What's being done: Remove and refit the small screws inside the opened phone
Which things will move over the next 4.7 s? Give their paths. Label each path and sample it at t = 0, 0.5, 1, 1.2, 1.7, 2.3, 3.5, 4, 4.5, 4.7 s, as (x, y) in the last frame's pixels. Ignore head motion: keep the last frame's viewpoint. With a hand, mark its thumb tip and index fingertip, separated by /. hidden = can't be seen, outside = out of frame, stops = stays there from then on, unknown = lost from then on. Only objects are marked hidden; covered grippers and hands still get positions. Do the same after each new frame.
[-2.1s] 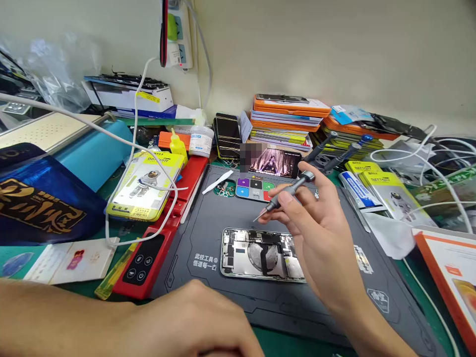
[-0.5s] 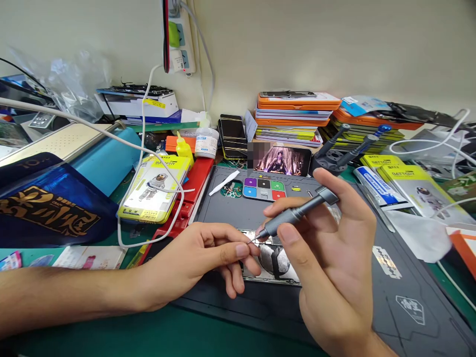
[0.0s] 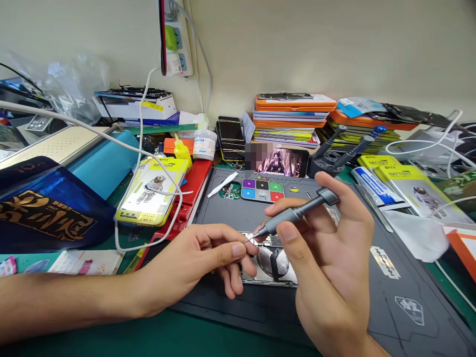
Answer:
gray precision screwdriver: (293, 215) (285, 213) (283, 214) (281, 213) (276, 213) (279, 214) (283, 214) (279, 213) stops
left hand: (255, 244)/(261, 258) (254, 245)/(259, 257) (254, 248)/(258, 261) (254, 245)/(259, 259) (253, 248)/(258, 261) (262, 286)/(266, 294) (253, 242)/(260, 252) (253, 248)/(261, 255) stops
right hand: (287, 221)/(321, 177) (285, 209)/(302, 176) (276, 210)/(297, 176) (276, 208)/(295, 177) (273, 203)/(287, 178) (276, 206)/(292, 174) (277, 207)/(303, 178) (277, 204)/(293, 178) (275, 205)/(289, 179) (274, 204)/(287, 179)

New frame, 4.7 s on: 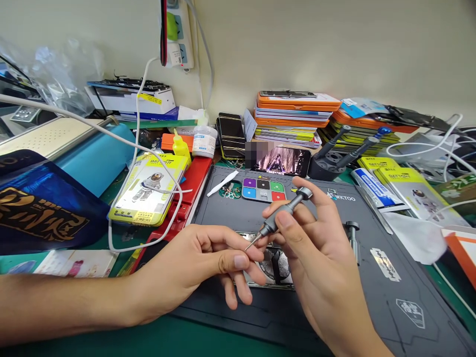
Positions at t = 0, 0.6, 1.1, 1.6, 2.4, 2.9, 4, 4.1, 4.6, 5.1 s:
gray precision screwdriver: (281, 215) (277, 208) (249, 210) (239, 214) (242, 218) (241, 219) (326, 255) (324, 249) (313, 241) (304, 227)
left hand: (258, 255)/(264, 260) outside outside outside (270, 352)/(265, 356) (280, 333)/(254, 336) (262, 260)/(256, 279) (263, 258)/(256, 277) (261, 249)/(254, 272) (259, 249)/(256, 269)
right hand: (281, 205)/(293, 180) (261, 220)/(287, 174) (243, 225)/(248, 182) (245, 223)/(235, 185) (253, 226)/(239, 189) (252, 232)/(236, 192) (291, 261)/(373, 204) (291, 261)/(371, 204) (289, 257)/(345, 195) (298, 237)/(328, 185)

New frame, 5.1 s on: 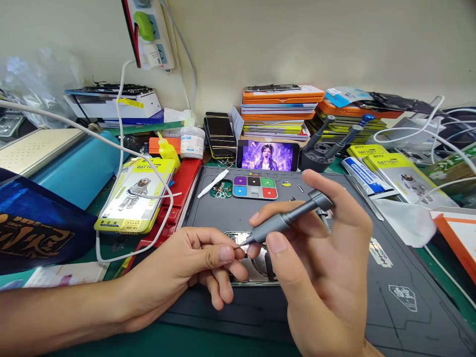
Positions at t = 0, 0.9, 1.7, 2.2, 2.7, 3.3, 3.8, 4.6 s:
gray precision screwdriver: (284, 221) (277, 211) (277, 208) (275, 209) (271, 208) (273, 206) (237, 215) (222, 217)
left hand: (245, 247)/(243, 267) (247, 250)/(249, 255) (245, 243)/(252, 252) (245, 243)/(250, 253) (244, 243)/(249, 252) (247, 255)/(252, 262) (250, 338)/outside (244, 333)/(271, 356)
right hand: (281, 231)/(304, 176) (276, 208)/(291, 172) (276, 204)/(293, 169) (271, 204)/(288, 170) (269, 203)/(282, 170) (277, 195)/(284, 167) (234, 233)/(242, 180) (231, 227)/(219, 186)

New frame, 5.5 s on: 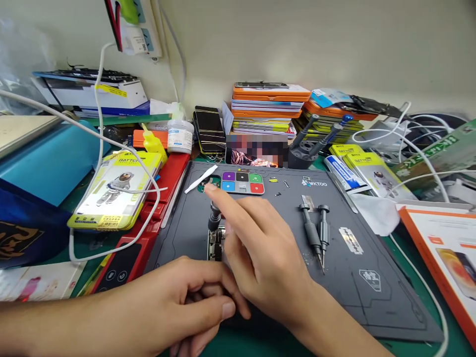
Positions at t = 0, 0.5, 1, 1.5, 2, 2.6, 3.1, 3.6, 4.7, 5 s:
gray precision screwdriver: (215, 216) (216, 216) (211, 218) (210, 217) (213, 216) (256, 202) (257, 202) (261, 199) (259, 197) (256, 198)
left hand: (237, 301)/(242, 324) (246, 317)/(244, 323) (248, 320)/(230, 317) (240, 300)/(231, 325) (238, 278)/(206, 315) (210, 211)/(208, 238) (218, 219)/(231, 240) (222, 221)/(231, 236) (219, 217)/(231, 231) (218, 218)/(233, 231)
right hand: (233, 226)/(208, 188) (236, 228)/(210, 189) (230, 228)/(202, 191) (222, 229)/(202, 189) (218, 228)/(203, 187) (252, 203)/(272, 161) (248, 207)/(274, 164) (255, 203)/(280, 163) (252, 195)/(274, 163) (254, 194)/(269, 165)

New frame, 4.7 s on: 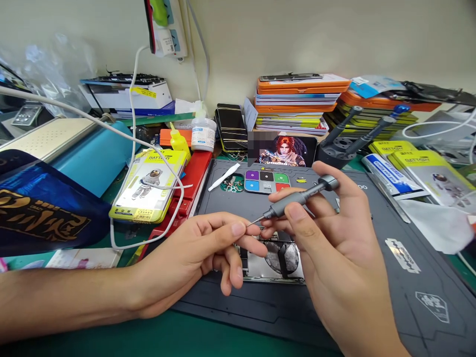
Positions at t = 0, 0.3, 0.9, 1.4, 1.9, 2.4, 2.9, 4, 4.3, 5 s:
gray precision screwdriver: (296, 201) (292, 201) (286, 213) (257, 220) (251, 223) (244, 225) (243, 226) (317, 206) (309, 205) (305, 204)
left hand: (250, 219)/(264, 236) (249, 221)/(266, 236) outside outside outside outside outside (260, 233)/(257, 252) (262, 236)/(265, 246) (262, 236)/(263, 248)
right hand: (290, 199)/(313, 163) (292, 197)/(307, 165) (269, 229)/(311, 161) (250, 241)/(260, 186) (249, 242)/(252, 190) (254, 234)/(237, 192) (262, 239)/(238, 195) (320, 208)/(341, 160) (316, 207)/(331, 161) (312, 205)/(326, 160)

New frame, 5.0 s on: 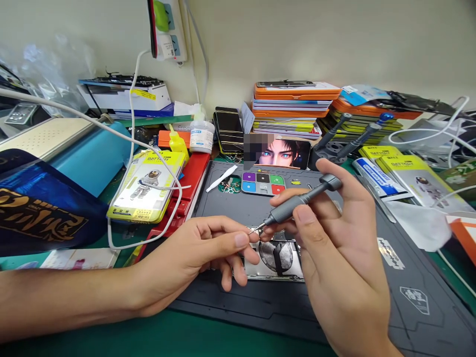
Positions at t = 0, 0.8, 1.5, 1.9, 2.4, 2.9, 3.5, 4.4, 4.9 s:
gray precision screwdriver: (299, 203) (298, 205) (292, 206) (292, 205) (291, 206) (288, 206) (289, 207) (290, 206) (297, 204)
left hand: (259, 233)/(260, 245) (261, 242)/(258, 247) (261, 244)/(259, 249) (262, 246)/(259, 252) (263, 249)/(260, 256) (264, 253)/(265, 252) (263, 251)/(260, 255) (265, 254)/(262, 259) (263, 245)/(261, 250)
right hand: (305, 204)/(318, 163) (307, 205)/(316, 163) (299, 197)/(306, 165) (295, 196)/(305, 164) (289, 194)/(300, 165) (291, 191)/(297, 165) (291, 193)/(297, 165) (286, 193)/(298, 165) (293, 196)/(314, 159)

